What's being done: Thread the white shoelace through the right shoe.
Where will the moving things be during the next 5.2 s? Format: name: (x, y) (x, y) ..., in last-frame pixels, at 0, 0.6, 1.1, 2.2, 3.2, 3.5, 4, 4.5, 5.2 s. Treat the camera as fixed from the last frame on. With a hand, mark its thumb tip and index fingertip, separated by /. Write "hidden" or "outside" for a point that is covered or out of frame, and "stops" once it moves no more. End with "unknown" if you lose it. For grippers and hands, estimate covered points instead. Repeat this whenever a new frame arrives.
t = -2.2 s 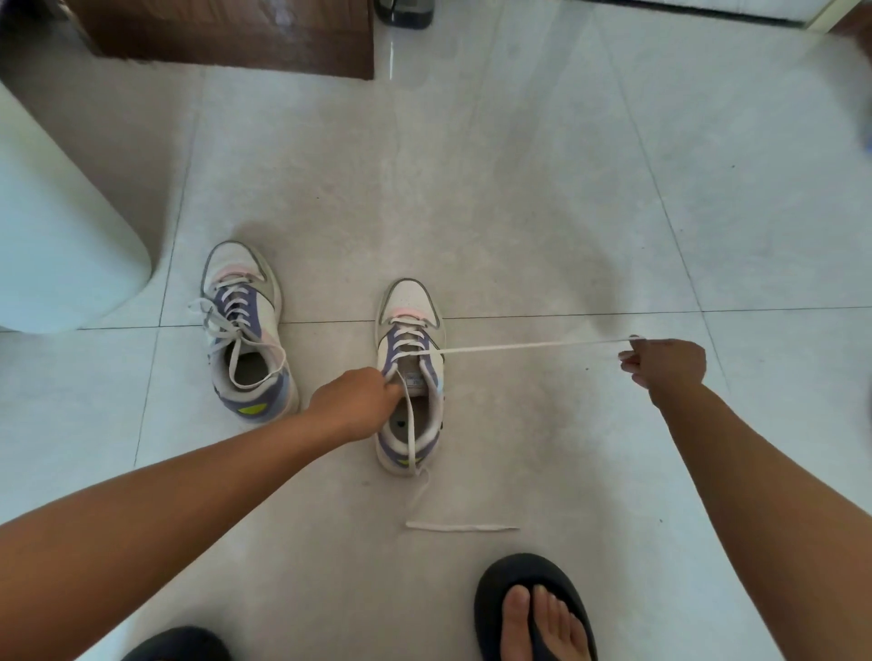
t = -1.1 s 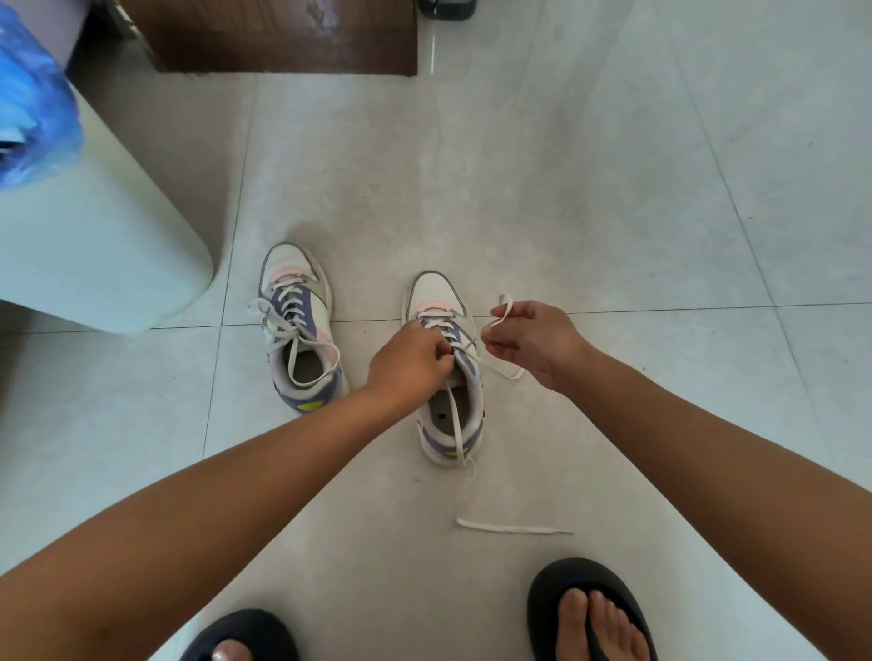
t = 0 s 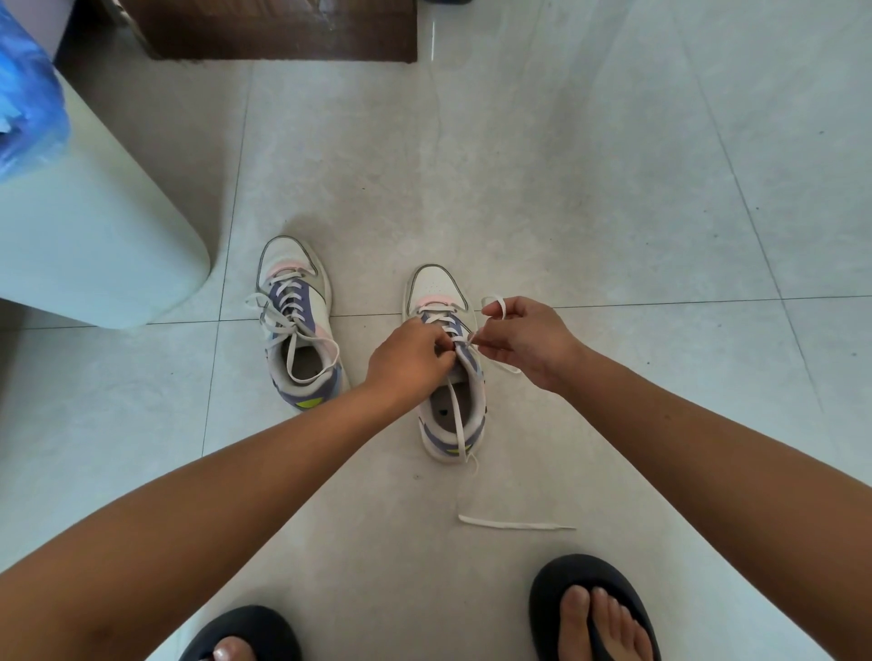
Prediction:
white and purple sneaker: (446, 363) (446, 362) (447, 362) (458, 352) (461, 352) (465, 348) (464, 349) (464, 351) (466, 358)
left hand: (451, 345)/(451, 342) (451, 343)/(451, 341) (452, 351)/(447, 352) (467, 340)/(460, 327) (461, 356)/(454, 367) (471, 403)/(457, 415) (479, 408)/(464, 416) (464, 331)/(449, 321) (458, 334)/(449, 337)
right hand: (475, 337)/(484, 315) (471, 345)/(479, 325) (458, 360)/(480, 322) (477, 331)/(479, 333) (482, 350)/(491, 339) (478, 347)/(494, 335) (478, 349)/(489, 336) (473, 341)/(481, 329) (480, 345)/(485, 337)

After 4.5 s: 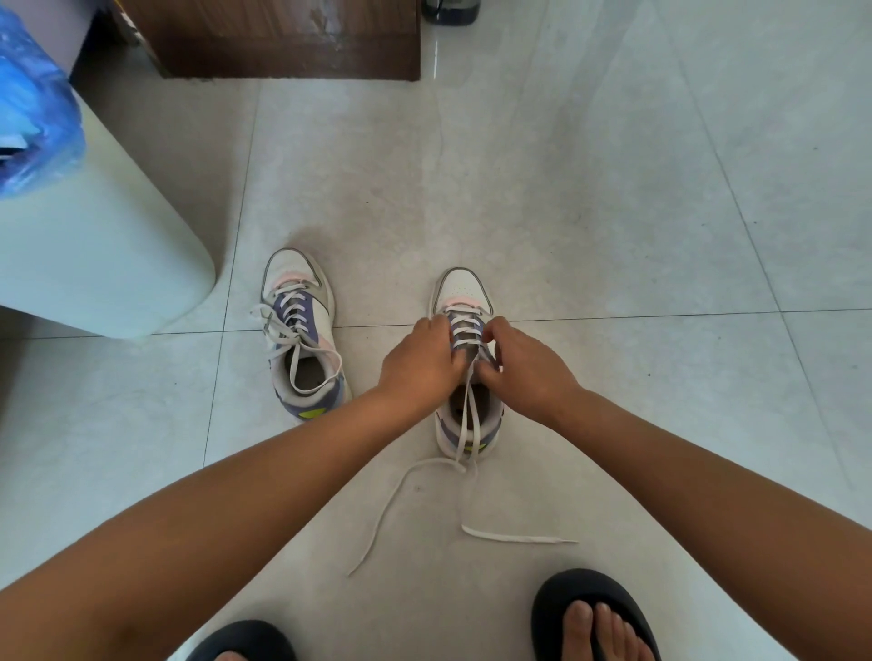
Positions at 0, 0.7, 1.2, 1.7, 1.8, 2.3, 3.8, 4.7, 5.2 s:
white and purple sneaker: (466, 363) (467, 369) (468, 384) (475, 391) (474, 390) (478, 377) (447, 354) (453, 365) (447, 347)
white shoelace: (469, 357) (469, 355) (468, 358) (475, 365) (477, 368) (480, 358) (453, 293) (465, 324) (453, 325)
left hand: (466, 343)/(451, 332) (460, 345)/(451, 348) (459, 342)/(466, 360) (427, 350)/(429, 349) (438, 354)/(442, 349) (398, 326)/(402, 324) (447, 205)/(441, 232) (339, 232)/(342, 267) (456, 394)/(442, 404)
right hand: (475, 353)/(482, 340) (481, 357)/(486, 348) (479, 352)/(484, 362) (509, 368)/(514, 373) (510, 369)/(515, 377) (514, 348)/(531, 351) (479, 359)/(481, 350) (483, 313)/(492, 341) (490, 297)/(488, 297)

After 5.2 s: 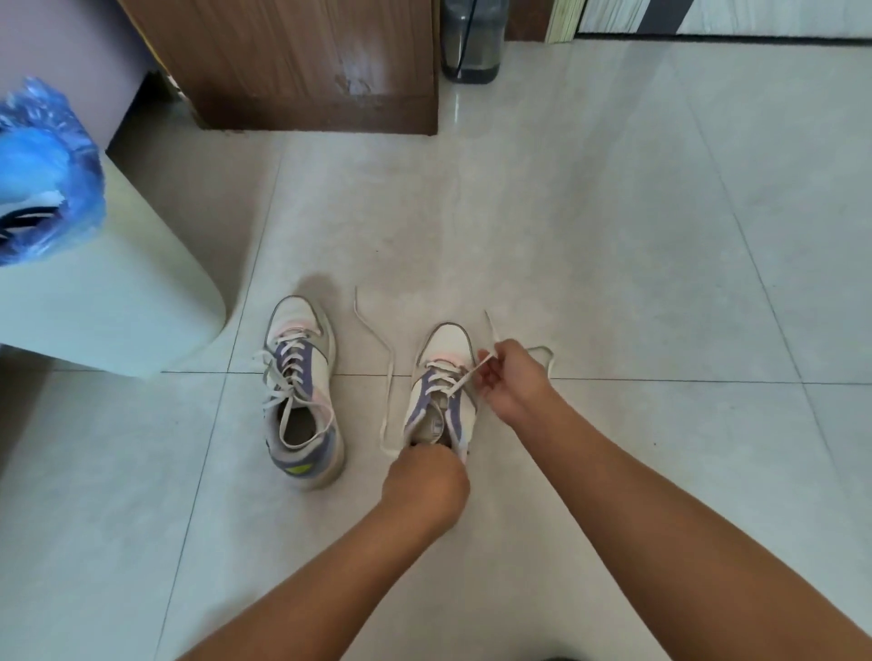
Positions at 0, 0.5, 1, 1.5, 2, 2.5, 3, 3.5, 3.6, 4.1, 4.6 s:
white and purple sneaker: (443, 402) (451, 415) (438, 386) (528, 332) (539, 311) (518, 314) (515, 318) (513, 349) (515, 349) (511, 415) (463, 435)
white shoelace: (450, 382) (488, 401) (461, 381) (537, 340) (546, 320) (534, 324) (537, 320) (539, 351) (540, 361) (530, 422) (489, 395)
left hand: (448, 454)/(435, 462) (426, 418)/(421, 431) (452, 384)/(448, 369) (520, 353)/(519, 331) (498, 299)/(510, 304) (490, 297)/(498, 305) (497, 296)/(502, 306) (508, 313)/(508, 325) (509, 313)/(510, 323) (525, 360)/(512, 371) (483, 357)/(417, 368)
right hand: (489, 354)/(486, 355) (697, 344)/(711, 345) (780, 357)/(783, 371) (529, 344)/(523, 338) (541, 350)/(541, 346) (532, 348)/(529, 363) (530, 345)/(527, 355) (521, 363)/(543, 332) (527, 352)/(534, 322) (517, 397)/(539, 392) (817, 402)/(833, 411)

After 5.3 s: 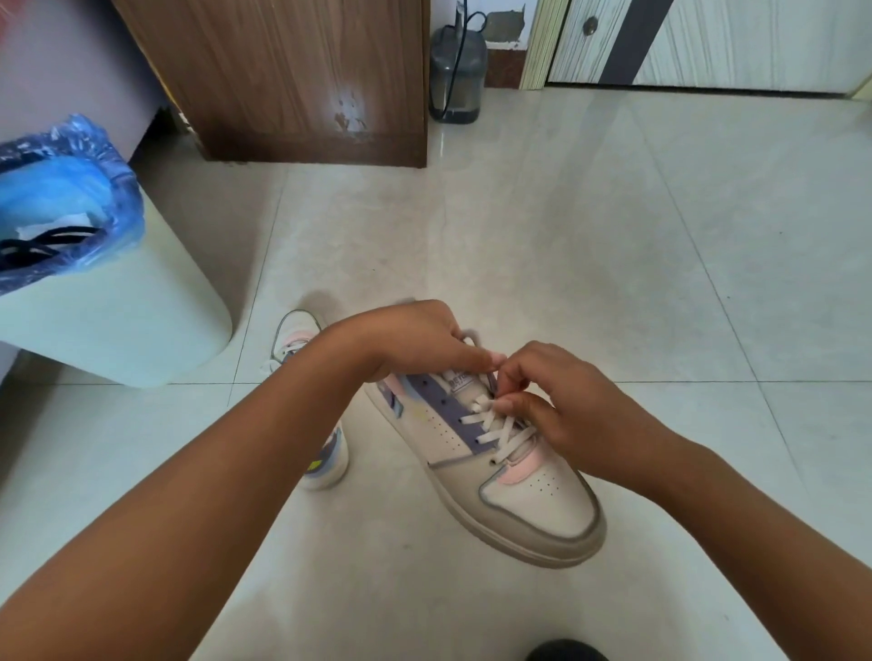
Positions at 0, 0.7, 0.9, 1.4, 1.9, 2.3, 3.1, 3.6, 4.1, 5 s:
white and purple sneaker: (484, 439) (484, 431) (485, 435) (500, 446) (512, 406) (504, 417) (493, 426) (470, 454) (479, 461) (497, 476)
white shoelace: (499, 423) (499, 412) (501, 415) (510, 419) (533, 386) (512, 406) (512, 403) (493, 430) (493, 433) (508, 447)
left hand: (506, 357)/(453, 377) (510, 342)/(452, 365) (511, 346)/(453, 370) (516, 345)/(472, 383) (486, 385)/(504, 371) (482, 389)/(492, 383) (493, 404)/(501, 387) (455, 420)/(463, 417) (450, 401)/(456, 406) (469, 416)/(467, 423)
right hand: (492, 393)/(507, 398) (502, 409)/(504, 395) (506, 377)/(508, 384) (502, 363)/(518, 384) (508, 371)/(503, 341) (512, 364)/(508, 362) (504, 376)/(497, 387) (627, 286)/(633, 303) (510, 406)/(510, 409) (510, 386)/(505, 358)

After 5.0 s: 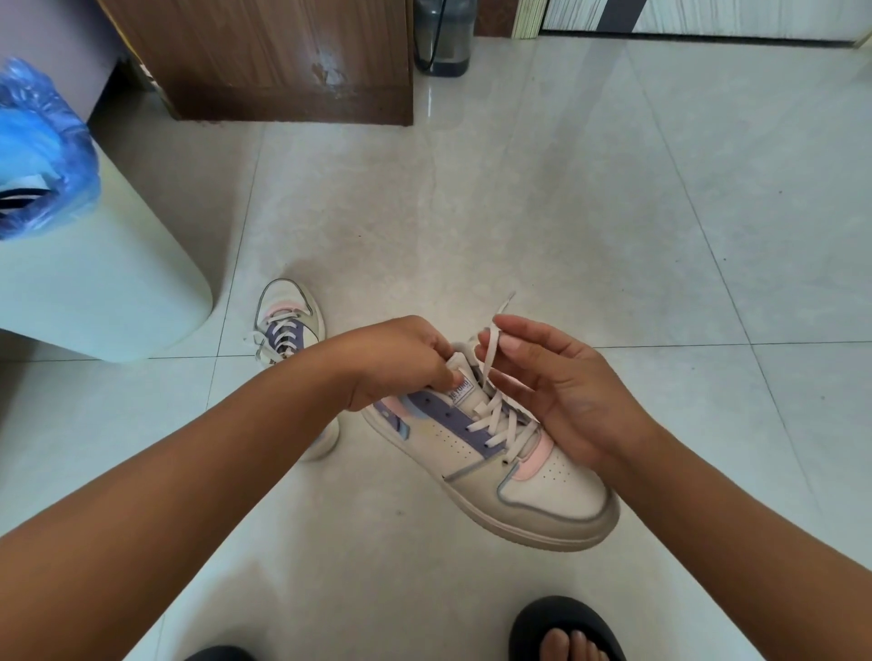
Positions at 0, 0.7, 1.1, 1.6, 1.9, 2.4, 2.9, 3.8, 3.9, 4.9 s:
white and purple sneaker: (488, 443) (490, 433) (491, 438) (481, 427) (452, 469) (373, 513) (415, 514) (471, 454) (470, 446) (462, 373)
white shoelace: (499, 413) (501, 409) (499, 411) (498, 406) (473, 434) (396, 485) (435, 460) (477, 417) (476, 411) (472, 351)
left hand: (458, 383)/(457, 391) (454, 377)/(455, 385) (458, 381)/(458, 387) (462, 378)/(459, 384) (441, 419)/(436, 424) (377, 465)/(377, 465) (410, 442)/(392, 448) (439, 371)/(438, 386) (437, 370)/(437, 383) (427, 334)/(433, 336)
right hand: (500, 351)/(495, 322) (481, 384)/(491, 357) (483, 404)/(488, 370) (509, 335)/(524, 317) (561, 301)/(572, 293) (679, 303)/(682, 293) (670, 265)/(671, 264) (485, 390)/(495, 359) (481, 389)/(493, 360) (464, 338)/(450, 319)

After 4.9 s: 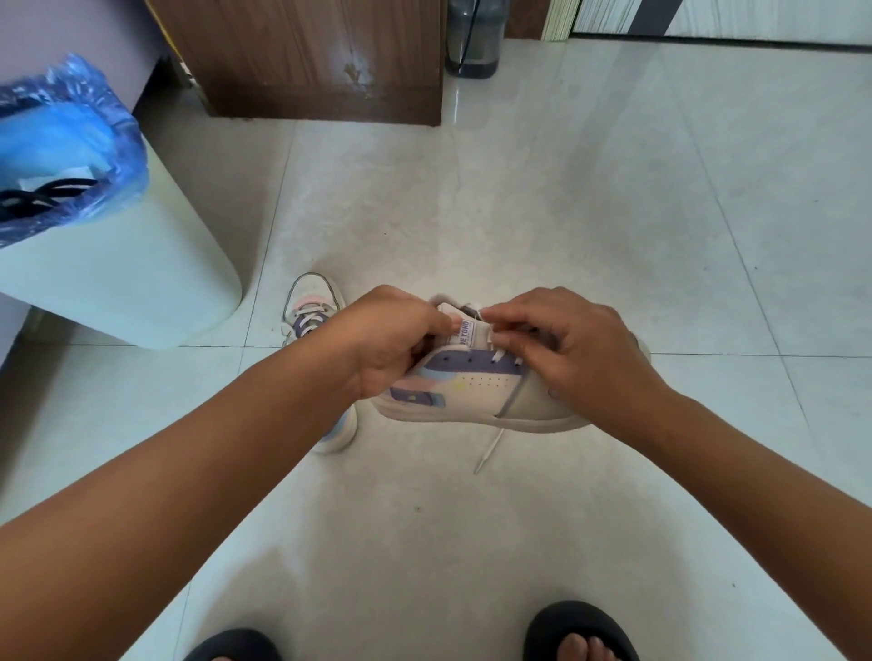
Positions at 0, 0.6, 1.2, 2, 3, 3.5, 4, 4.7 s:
white and purple sneaker: (490, 371) (483, 332) (506, 292) (458, 421) stops
white shoelace: (501, 349) (494, 305) (503, 289) (466, 399) (475, 389) (473, 395) (479, 389) (475, 384)
left hand: (456, 331)/(461, 332) (445, 325)/(457, 313) (478, 328)/(482, 305) (449, 443)/(458, 440) (430, 448)/(424, 491) (445, 426)/(422, 434) (466, 405)/(468, 402) (468, 402)/(472, 401)
right hand: (494, 335)/(481, 316) (498, 354)/(493, 371) (524, 326)/(528, 328) (503, 408)/(500, 397) (693, 332)/(684, 331) (734, 440)/(734, 436) (507, 429)/(507, 416) (482, 407)/(487, 404)

